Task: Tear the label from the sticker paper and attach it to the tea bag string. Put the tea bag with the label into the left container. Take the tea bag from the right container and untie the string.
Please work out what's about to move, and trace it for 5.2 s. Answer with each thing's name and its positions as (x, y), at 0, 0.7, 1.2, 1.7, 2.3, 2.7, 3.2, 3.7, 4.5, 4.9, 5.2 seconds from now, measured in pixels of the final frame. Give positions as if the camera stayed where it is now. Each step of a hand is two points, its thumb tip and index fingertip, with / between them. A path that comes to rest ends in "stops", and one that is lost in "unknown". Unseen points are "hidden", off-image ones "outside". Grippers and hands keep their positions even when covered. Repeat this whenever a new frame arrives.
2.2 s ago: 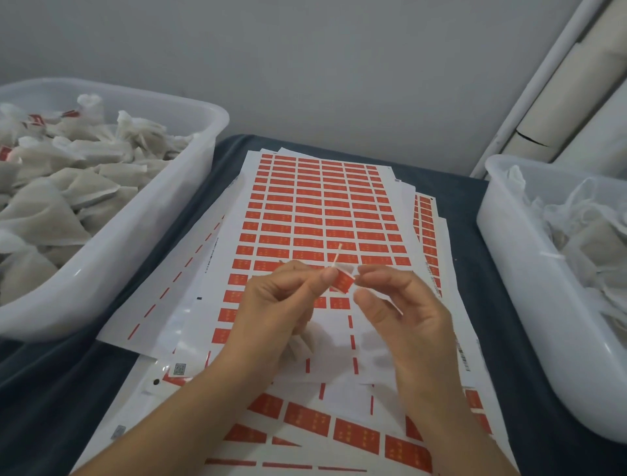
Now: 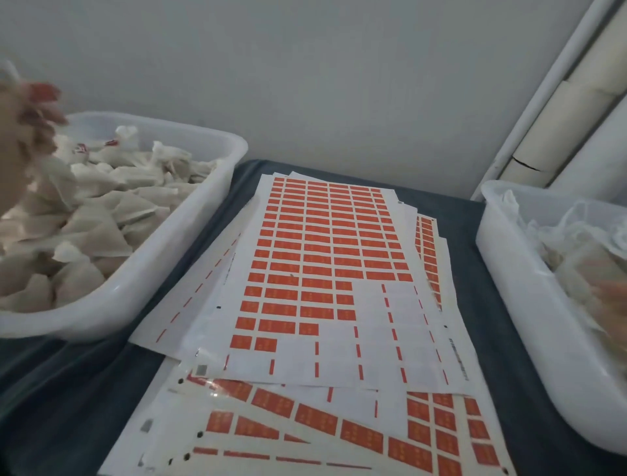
white tea bag: hidden hidden hidden (372, 316) (333, 313) (325, 319) (323, 319) (345, 314) (357, 349) (364, 356) (365, 360)

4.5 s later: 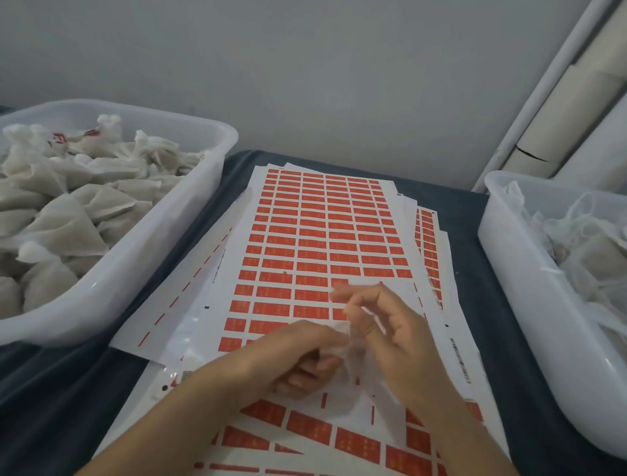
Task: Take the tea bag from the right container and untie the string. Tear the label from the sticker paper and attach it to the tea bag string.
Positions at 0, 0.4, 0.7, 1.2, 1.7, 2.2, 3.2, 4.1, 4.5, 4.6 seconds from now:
sheet of red stickers: (320, 264) (320, 264) (320, 264) (320, 264) (320, 264) (320, 264) (320, 264) (339, 272) (351, 274) (350, 275)
white tea bag: (353, 353) (360, 361) (360, 365) (351, 343) (341, 356) (351, 336) (213, 359) (193, 376) hidden hidden
red label: hidden hidden hidden hidden hidden hidden (246, 349) (246, 349) (246, 349) (313, 344)
left hand: (351, 329)/(321, 361) (358, 333)/(362, 349) (357, 338)/(367, 344) (345, 323)/(358, 328) (340, 309)/(333, 289) (351, 321)/(341, 332) (217, 263)/(240, 283) (243, 322)/(238, 332) (292, 355)/(299, 349) (300, 357)/(306, 354)
right hand: (346, 308)/(336, 309) (352, 303)/(350, 303) (341, 313)/(339, 303) (343, 323)/(334, 302) (347, 320)/(319, 328) (350, 311)/(334, 310) (306, 332)/(308, 311) (308, 351)/(300, 310) (299, 347)/(292, 316) (300, 352)/(292, 322)

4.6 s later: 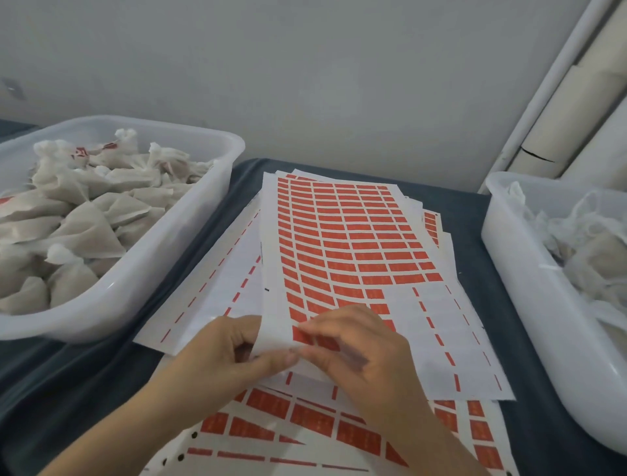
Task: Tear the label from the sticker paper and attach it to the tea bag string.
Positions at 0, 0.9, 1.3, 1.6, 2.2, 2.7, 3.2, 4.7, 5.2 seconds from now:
sheet of red stickers: (350, 273) (343, 274) (342, 273) (337, 273) (325, 260) stops
white tea bag: hidden hidden hidden hidden (308, 342) (327, 325) hidden hidden (314, 327)
red label: (313, 338) (308, 341) (309, 340) (358, 296) (368, 278) (374, 245) (411, 237) (362, 290) (357, 281)
left hand: (300, 349)/(307, 348) (297, 359)/(314, 353) (292, 357)/(303, 346) (268, 351)/(285, 342) (335, 259)/(351, 235) (354, 269)/(364, 238) (367, 286)/(369, 296) (369, 290)/(369, 296) (359, 282)/(358, 301)
right hand: (301, 345)/(294, 318) (308, 338)/(303, 329) (302, 338)/(299, 333) (370, 284)/(364, 278) (376, 283)/(386, 254) (354, 289)/(374, 244) (388, 280)/(415, 245) (375, 297)/(371, 289) (381, 280)/(371, 264)

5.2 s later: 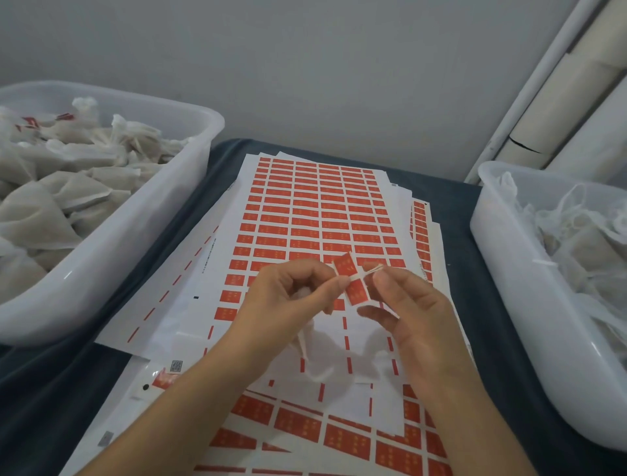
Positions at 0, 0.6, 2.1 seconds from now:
white tea bag: (302, 329) (302, 340) (308, 351)
left hand: (353, 280)/(351, 300) (361, 291)/(359, 302) (352, 279)/(367, 275)
right hand: (376, 276)/(365, 258) (368, 292)/(365, 274) (373, 287)/(367, 275)

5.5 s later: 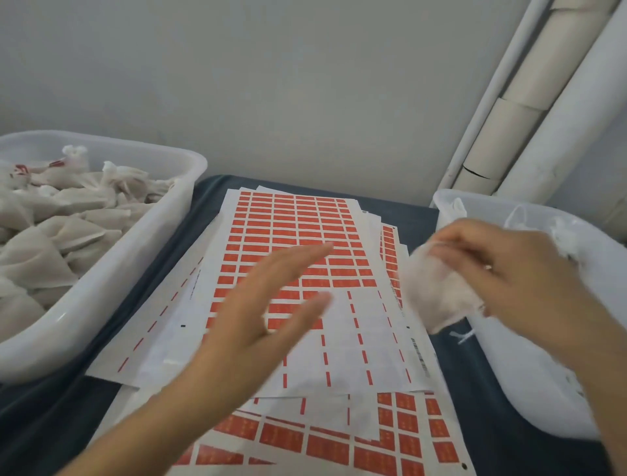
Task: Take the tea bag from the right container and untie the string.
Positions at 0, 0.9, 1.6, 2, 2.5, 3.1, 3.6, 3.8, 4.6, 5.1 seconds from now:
white tea bag: (439, 287) (299, 329) (332, 332) (287, 295) (318, 351) (336, 351) (323, 338) (324, 339) (340, 356) (326, 339)
left hand: (339, 302)/(326, 238) (339, 325)/(331, 287) (302, 298)/(321, 325) (289, 282)/(317, 290) (312, 331)/(302, 358) (333, 336)/(338, 343) (322, 321)/(328, 332) (323, 320)/(328, 324) (310, 305)/(304, 286) (317, 316)/(319, 326)
right hand: (427, 239)/(416, 248) (335, 313)/(327, 316) (390, 289)/(375, 296) (294, 371)/(293, 381) (314, 308)/(306, 309) (321, 313)/(322, 301) (325, 314)/(311, 315) (315, 326)/(306, 308) (313, 314)/(303, 306) (320, 309)/(308, 300)

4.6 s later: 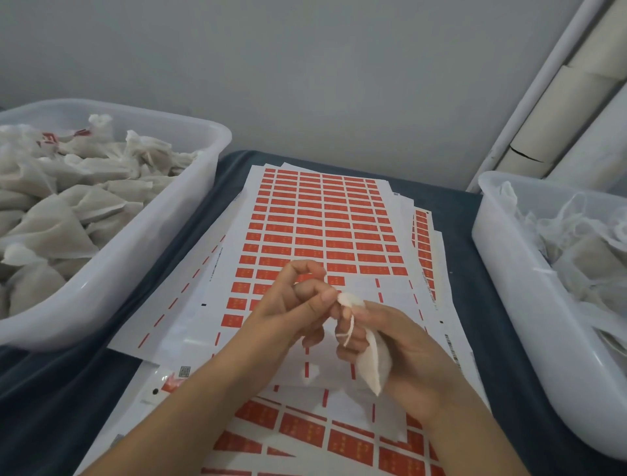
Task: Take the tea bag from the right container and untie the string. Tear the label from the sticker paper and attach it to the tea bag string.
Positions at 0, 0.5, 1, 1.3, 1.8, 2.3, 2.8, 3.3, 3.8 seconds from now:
sheet of red stickers: (317, 263) (317, 263) (317, 263) (317, 263) (317, 263) (317, 263) (317, 263) (330, 275) (330, 280)
white tea bag: (370, 351) (356, 331) (349, 340) (328, 354) (335, 341) (298, 375) (147, 366) (144, 392) hidden
red label: hidden hidden hidden hidden hidden hidden hidden (278, 328) (298, 331)
left hand: (339, 293)/(332, 272) (346, 306)/(347, 316) (280, 257)/(285, 269) (289, 252)/(314, 273) (233, 302)/(224, 278) (308, 339)/(330, 327) (214, 314)/(208, 308) (258, 355)/(264, 347) (298, 349)/(314, 342)
right hand: (342, 304)/(331, 294) (350, 298)/(337, 288) (336, 299)/(329, 269) (325, 318)/(313, 293) (328, 303)/(324, 302) (279, 358)/(279, 343) (276, 376)/(274, 319) (269, 370)/(267, 322) (296, 341)/(291, 319)

